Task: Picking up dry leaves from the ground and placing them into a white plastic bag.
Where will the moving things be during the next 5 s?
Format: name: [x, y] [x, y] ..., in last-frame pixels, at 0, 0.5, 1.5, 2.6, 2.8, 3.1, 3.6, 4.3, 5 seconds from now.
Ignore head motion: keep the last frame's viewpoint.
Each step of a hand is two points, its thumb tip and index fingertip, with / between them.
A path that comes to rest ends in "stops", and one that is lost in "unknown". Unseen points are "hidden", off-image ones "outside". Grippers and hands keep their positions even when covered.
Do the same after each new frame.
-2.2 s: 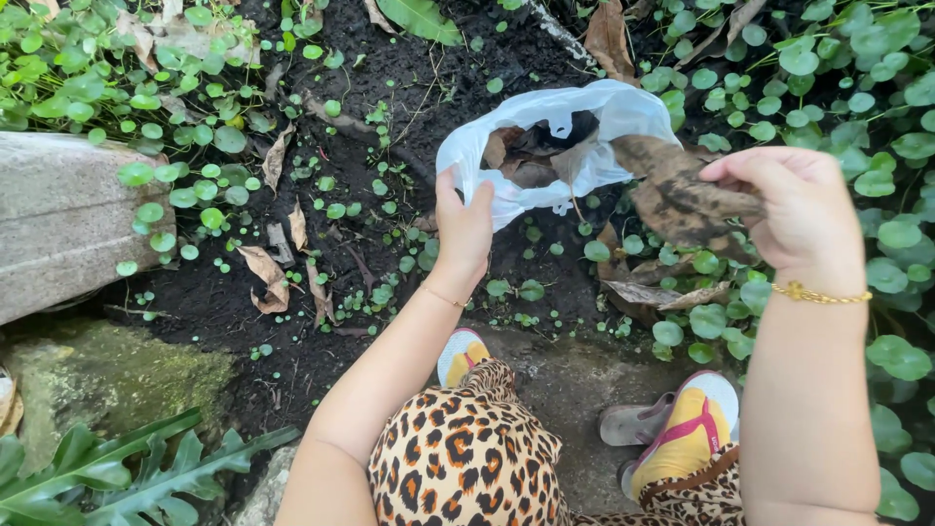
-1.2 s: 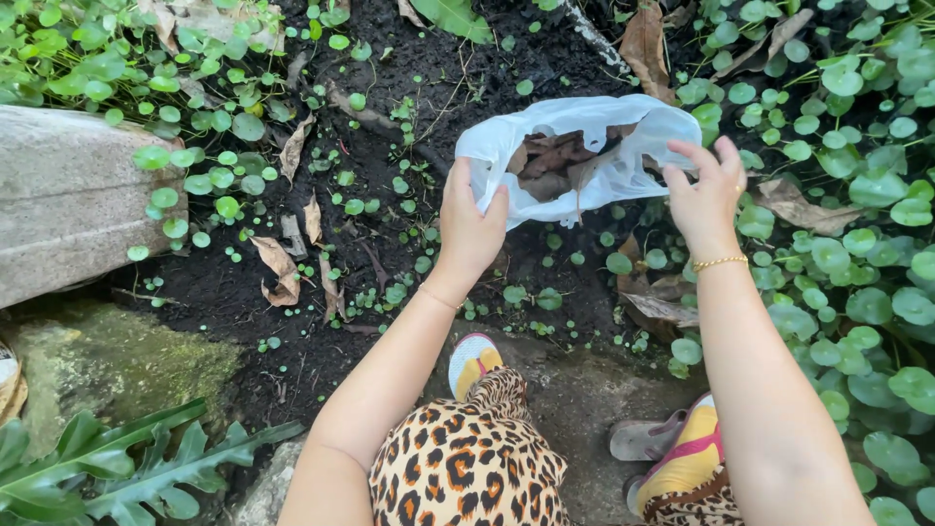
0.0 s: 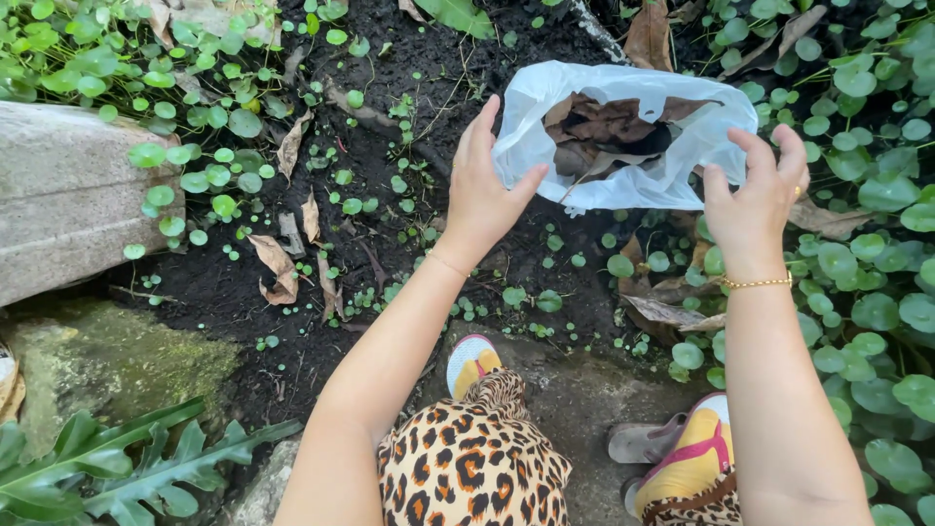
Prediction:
broad pointed brown leaf: [665, 313] [665, 313] [644, 303] [688, 258] [701, 257] [684, 169] [621, 137] [589, 140] [589, 140]
left hand: [543, 169]/[493, 97] [533, 221]/[523, 211] [635, 295]/[632, 284] [651, 209]/[642, 205] [646, 174]/[640, 169] [592, 151]/[589, 146] [576, 163]/[573, 158] [687, 172]/[684, 165] [698, 281]/[693, 272]
right hand: [710, 175]/[731, 140] [642, 205]/[647, 200] [642, 300]/[649, 295] [693, 260]/[696, 257] [710, 246]/[711, 243] [712, 192]/[719, 183] [626, 164]/[630, 150] [748, 196]/[754, 180] [712, 303]/[711, 293]

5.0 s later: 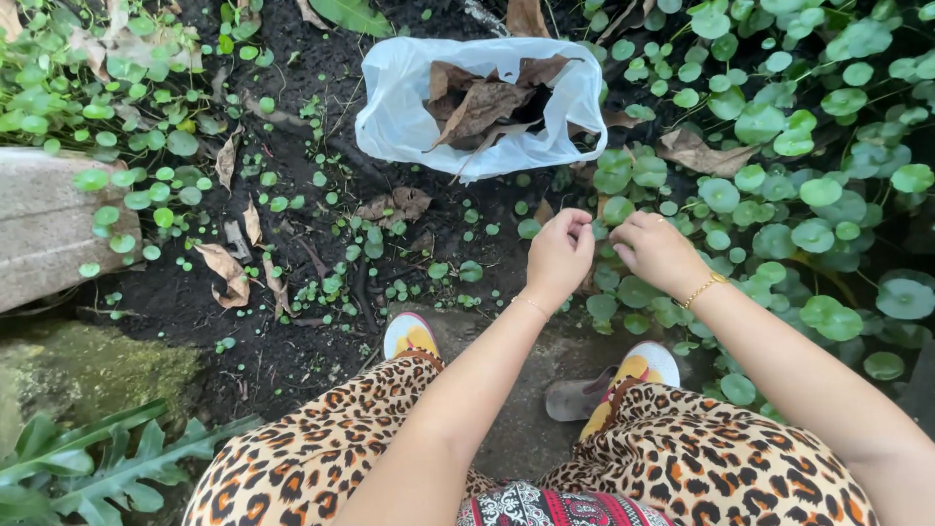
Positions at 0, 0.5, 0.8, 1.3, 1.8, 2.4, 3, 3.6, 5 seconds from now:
narrow dark rolled leaf: [582, 251] [589, 252] [593, 252] [593, 221] [567, 180] [504, 122] [500, 102] stops
left hand: [589, 228]/[587, 220] [576, 246]/[574, 238] [575, 247]/[572, 238] [562, 215]/[563, 209] [498, 167]/[497, 165] [475, 169]/[476, 170] [495, 178]/[497, 179] [585, 219]/[580, 204] [581, 238]/[574, 219]
right hand: [618, 250]/[614, 241] [623, 250]/[616, 244] [625, 247]/[619, 244] [627, 235]/[627, 228] [611, 198]/[614, 189] [547, 136]/[549, 128] [567, 142]/[569, 127] [650, 166]/[657, 153] [633, 245]/[624, 240]

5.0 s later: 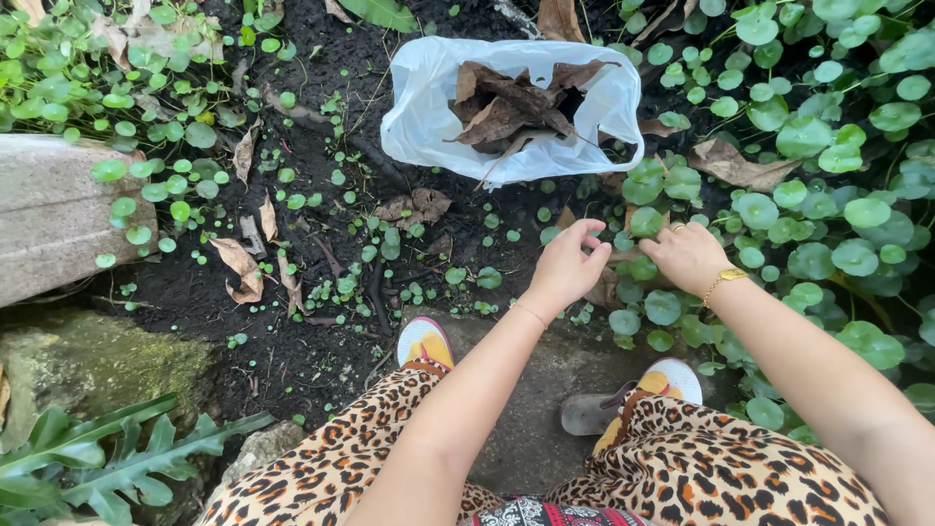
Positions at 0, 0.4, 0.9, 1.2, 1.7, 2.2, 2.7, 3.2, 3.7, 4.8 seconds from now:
long curved tan leaf: [627, 256] [630, 251] [630, 241] [627, 211] [582, 142] [527, 117] [537, 119] [523, 115] stops
left hand: [608, 248]/[601, 228] [607, 245]/[599, 223] [580, 205]/[577, 193] [557, 188]/[556, 179] [508, 162]/[510, 158] [487, 169]/[491, 168] [506, 172]/[509, 170] [610, 185]/[611, 183] [649, 220]/[646, 206] [636, 222]/[631, 206]
right hand: [659, 255]/[649, 250] [663, 250]/[654, 246] [673, 241]/[673, 236] [678, 219]/[677, 216] [638, 162]/[636, 159] [568, 136]/[566, 132] [582, 148]/[583, 133] [737, 162]/[748, 154] [724, 206]/[729, 190] [704, 204]/[717, 187]

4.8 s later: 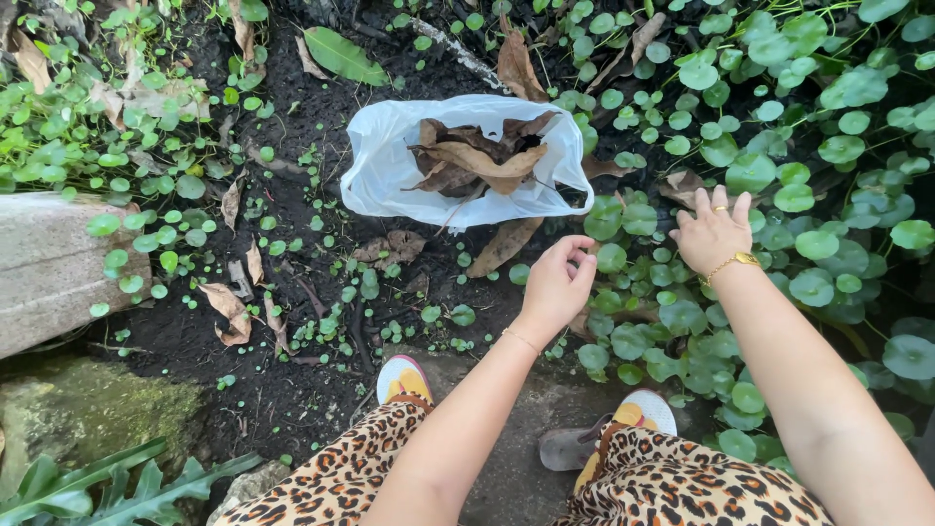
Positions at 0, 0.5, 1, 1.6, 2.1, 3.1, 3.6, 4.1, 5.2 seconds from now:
flat oblong brown leaf: [505, 244] [505, 244] [505, 244] [505, 244] [505, 244] [505, 244] [505, 244] [480, 256] [483, 195]
wide curled pale brown leaf: [684, 188] [691, 181] [645, 156] [505, 158] [453, 171] [509, 182] stops
left hand: [593, 260]/[589, 243] [590, 260]/[585, 244] [584, 254]/[580, 237] [513, 224]/[514, 216] [471, 219]/[474, 212] [465, 300]/[466, 284] [460, 297]/[462, 281] [436, 269]/[438, 259] [399, 240]/[384, 215]
right hand: [672, 234]/[685, 216] [671, 227]/[695, 203] [647, 205]/[651, 185] [538, 221]/[531, 194] [498, 224]/[487, 193] [501, 267]/[508, 258] [511, 268]/[519, 249] [484, 263]/[479, 272] [523, 180]/[510, 189]

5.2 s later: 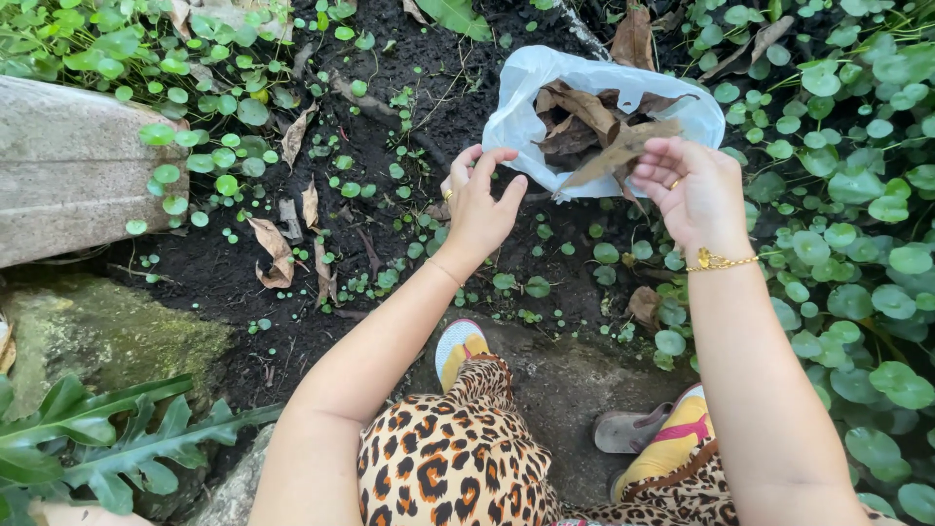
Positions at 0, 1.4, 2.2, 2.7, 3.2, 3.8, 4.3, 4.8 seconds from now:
flat oblong brown leaf: [619, 152] [635, 116] stops
left hand: [523, 185]/[513, 157] [450, 244]/[443, 224] [446, 246]/[439, 225] [449, 243]/[442, 222] [456, 227]/[448, 207] [448, 240]/[441, 221] stops
right hand: [672, 141]/[653, 149] [504, 245]/[496, 224] [504, 240]/[497, 221] [494, 239]/[492, 225] [504, 240]/[500, 224] [508, 247]/[497, 224] [507, 248]/[504, 227] [494, 233]/[494, 231]

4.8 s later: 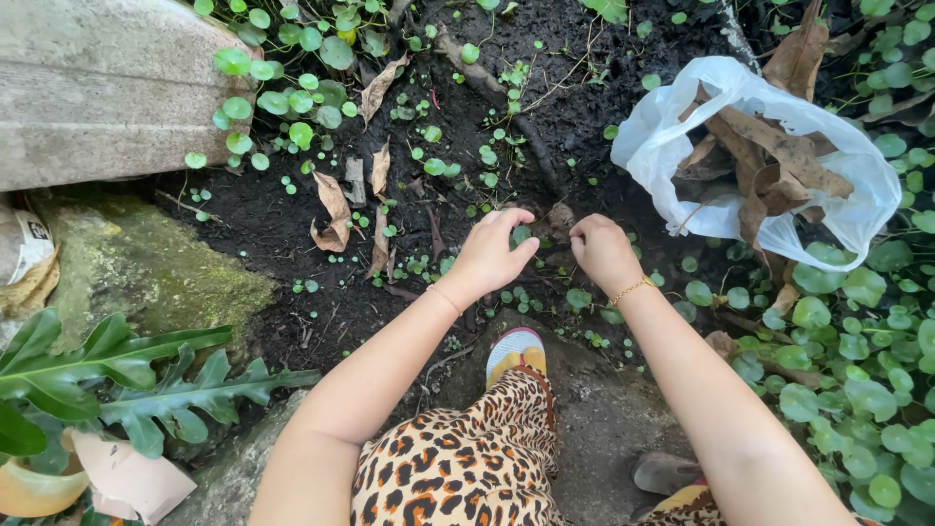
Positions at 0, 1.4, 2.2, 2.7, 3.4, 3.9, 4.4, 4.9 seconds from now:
crumpled muddy grey-brown leaf: [555, 221] [614, 245] [736, 272] [902, 280] [809, 188] [741, 169] [714, 195] [714, 195]
left hand: [535, 242]/[528, 218] [579, 218]/[577, 203] [621, 204]/[619, 196] [627, 204]/[627, 195] [657, 221]/[656, 177] [677, 219]/[669, 164] [671, 225]/[664, 167] [669, 229]/[666, 169]
right hand: [574, 238]/[575, 235] [638, 260]/[639, 253] [754, 277]/[755, 271] [896, 282]/[912, 280] [798, 203]/[805, 198] [761, 192]/[764, 188] [776, 206]/[764, 197] [778, 233]/[804, 207]

